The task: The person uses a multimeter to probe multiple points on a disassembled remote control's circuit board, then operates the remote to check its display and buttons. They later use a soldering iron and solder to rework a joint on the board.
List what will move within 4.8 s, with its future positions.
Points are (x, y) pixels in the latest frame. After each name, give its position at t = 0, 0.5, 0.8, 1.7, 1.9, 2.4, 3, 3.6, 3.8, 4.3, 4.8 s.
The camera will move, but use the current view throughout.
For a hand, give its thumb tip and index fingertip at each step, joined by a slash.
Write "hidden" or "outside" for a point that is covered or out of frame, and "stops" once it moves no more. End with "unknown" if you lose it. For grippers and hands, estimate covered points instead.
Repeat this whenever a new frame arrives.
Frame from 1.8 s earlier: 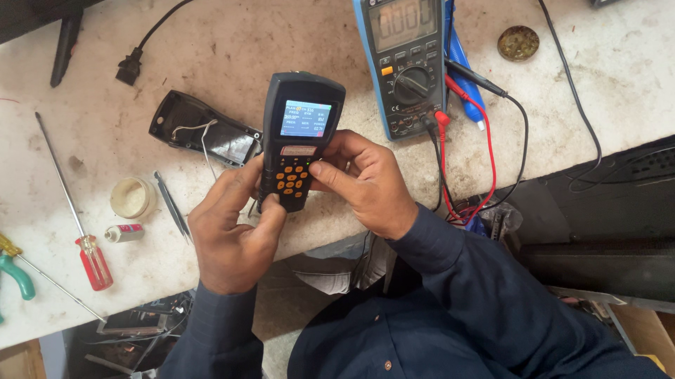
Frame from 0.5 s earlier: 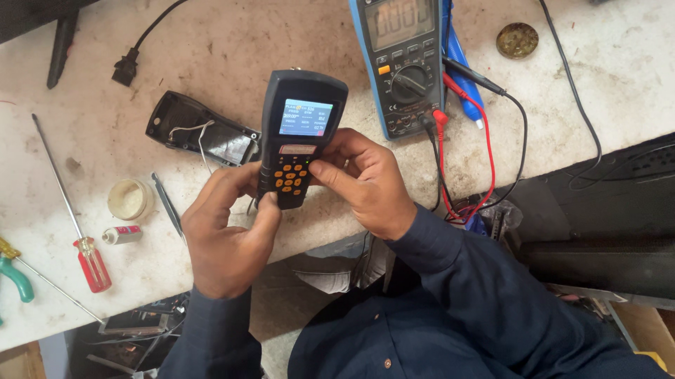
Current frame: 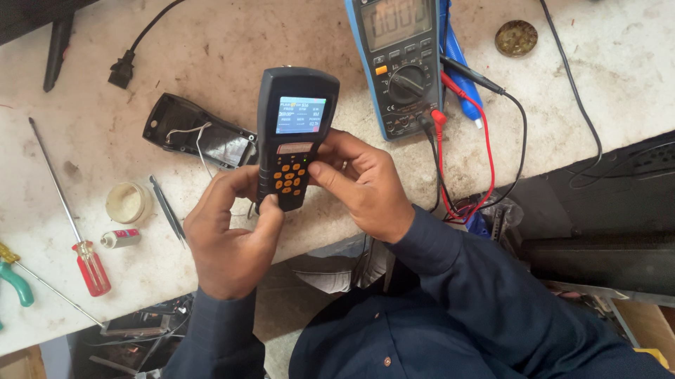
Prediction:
left hand: (269, 197)/(261, 175) (285, 192)/(265, 175) (274, 195)/(263, 173) (272, 202)/(264, 177) (271, 201)/(264, 177) (271, 202)/(262, 177) (271, 201)/(263, 176) (277, 198)/(260, 167) (278, 196)/(261, 167) stops
right hand: (314, 170)/(302, 138) (309, 180)/(309, 150) (309, 182)/(306, 150) (310, 183)/(307, 149) (306, 183)/(304, 152) (308, 183)/(305, 151) (306, 184)/(304, 149) (313, 186)/(297, 149) (313, 183)/(299, 156) (311, 179)/(297, 153) (315, 179)/(302, 150)

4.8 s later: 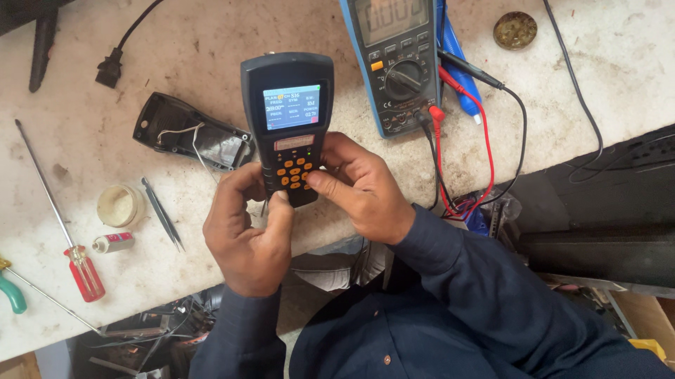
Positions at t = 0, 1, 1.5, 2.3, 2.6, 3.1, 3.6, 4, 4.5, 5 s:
black handheld remote with screen and blue circuit board: (290, 131) (282, 134) (279, 139) (279, 141) (307, 146) (322, 189) (319, 192) (318, 194) (317, 194) (326, 196)
left hand: (278, 195)/(262, 167) (282, 196)/(264, 168) (280, 197)/(264, 168) (279, 198)/(264, 172) (279, 201)/(263, 179) (283, 229)/(291, 212) (261, 198)/(263, 186) (254, 195)/(259, 198) (252, 193)/(252, 188) (268, 180)/(263, 161)
right hand: (311, 178)/(297, 148) (313, 174)/(302, 140) (311, 177)/(299, 145) (313, 178)/(301, 146) (315, 174)/(310, 129) (362, 219)/(350, 161) (342, 224)/(319, 187) (340, 223)/(321, 190) (339, 224)/(320, 190) (356, 225)/(334, 197)

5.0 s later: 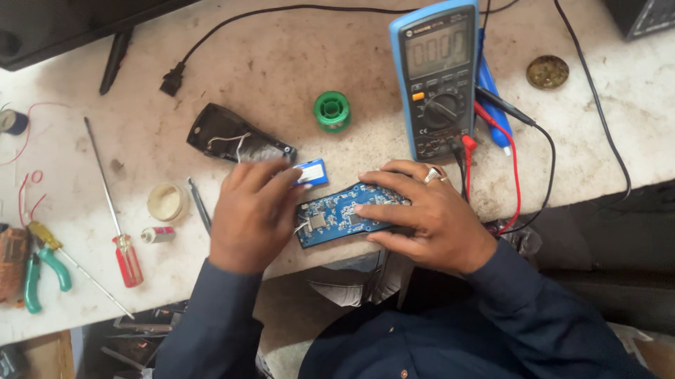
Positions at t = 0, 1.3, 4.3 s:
black handheld remote with screen and blue circuit board: (353, 212) (353, 211) (338, 204)
small blue battery pack: (310, 174) (303, 169) (277, 155)
left hand: (300, 191)/(299, 173) (306, 172)/(301, 164) (305, 299)/(283, 292)

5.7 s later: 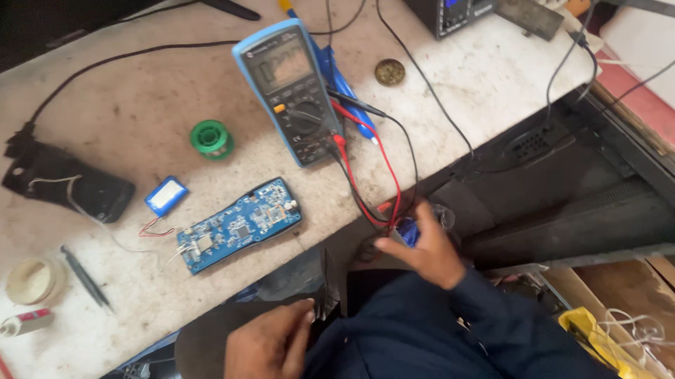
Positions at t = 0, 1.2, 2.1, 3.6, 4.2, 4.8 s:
red multimeter probe with lead: (360, 122) (358, 152) (364, 130) stops
black multimeter probe with lead: (360, 104) (361, 147) (372, 150) stops
thin black cable: hidden (430, 265) (429, 120) (489, 117) stops
left hand: (309, 323)/(309, 307) (380, 282)/(405, 275) (358, 281)/(348, 242) (305, 346)/(296, 316) (302, 366)/(285, 332) (309, 315)/(329, 285)
right hand: (386, 236)/(394, 199) (466, 260)/(457, 258) (406, 57)/(411, 23) (280, 288)/(282, 265) (311, 336)/(339, 293) (369, 293)/(358, 272)

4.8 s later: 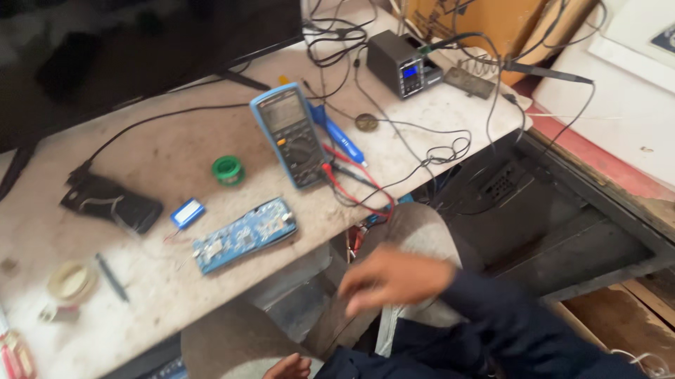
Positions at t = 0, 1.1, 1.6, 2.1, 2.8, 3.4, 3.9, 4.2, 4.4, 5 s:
green solder wire spool: (228, 171) (228, 171) (228, 171) (228, 171) (293, 297) (347, 289) (350, 234) (332, 236) (326, 218) (324, 223)
green-handled soldering iron: hidden (389, 183) (120, 363) (204, 343) (233, 316) (230, 341) (150, 321) (197, 291) (216, 285) (214, 282)
left hand: (303, 342)/(323, 316) (391, 295)/(385, 264) (248, 346)/(250, 324) outside/(238, 350) (286, 341)/(259, 326) (302, 363)/(294, 347) (174, 366)/(173, 328) (163, 337)/(175, 308) (209, 317)/(188, 293) (204, 311)/(192, 291)
right hand: (356, 306)/(348, 292) (464, 249)/(466, 225) (378, 300)/(370, 277) (235, 205)/(229, 174) (317, 313)/(289, 294) (361, 320)/(334, 288) (363, 262)/(342, 233) (334, 272)/(324, 231) (320, 242)/(315, 213) (309, 248)/(309, 216)

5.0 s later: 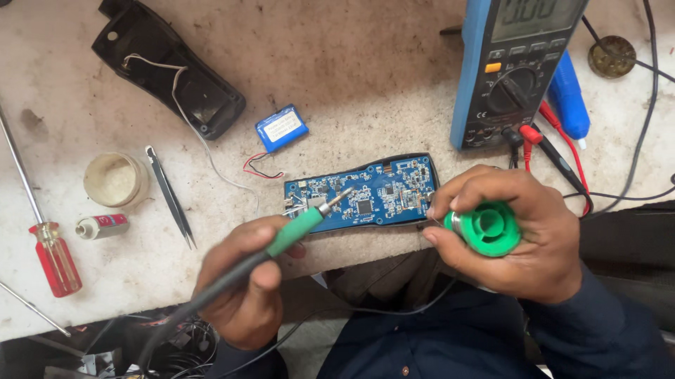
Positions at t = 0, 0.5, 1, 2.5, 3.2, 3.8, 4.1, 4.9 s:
green solder wire spool: (486, 227) (470, 209) (465, 208) (486, 214) (479, 213) (481, 208) (479, 209) (478, 217)
green-handled soldering iron: (294, 232) (291, 240) (275, 239) (290, 259) (296, 252) (300, 249) (301, 248) (299, 254)
left hand: (278, 270)/(264, 234) (278, 260)/(258, 242) (247, 269)/(237, 240) (266, 273)/(270, 249) (275, 268)/(273, 245) (280, 264)/(278, 240) (282, 264)/(280, 239) (292, 271)/(281, 253)
right hand: (431, 234)/(459, 199) (416, 201)/(443, 184) (410, 198)/(430, 184) (423, 211)/(451, 197) (419, 208)/(444, 196) (426, 203)/(449, 192) (423, 205)/(446, 194) (420, 206)/(441, 194)

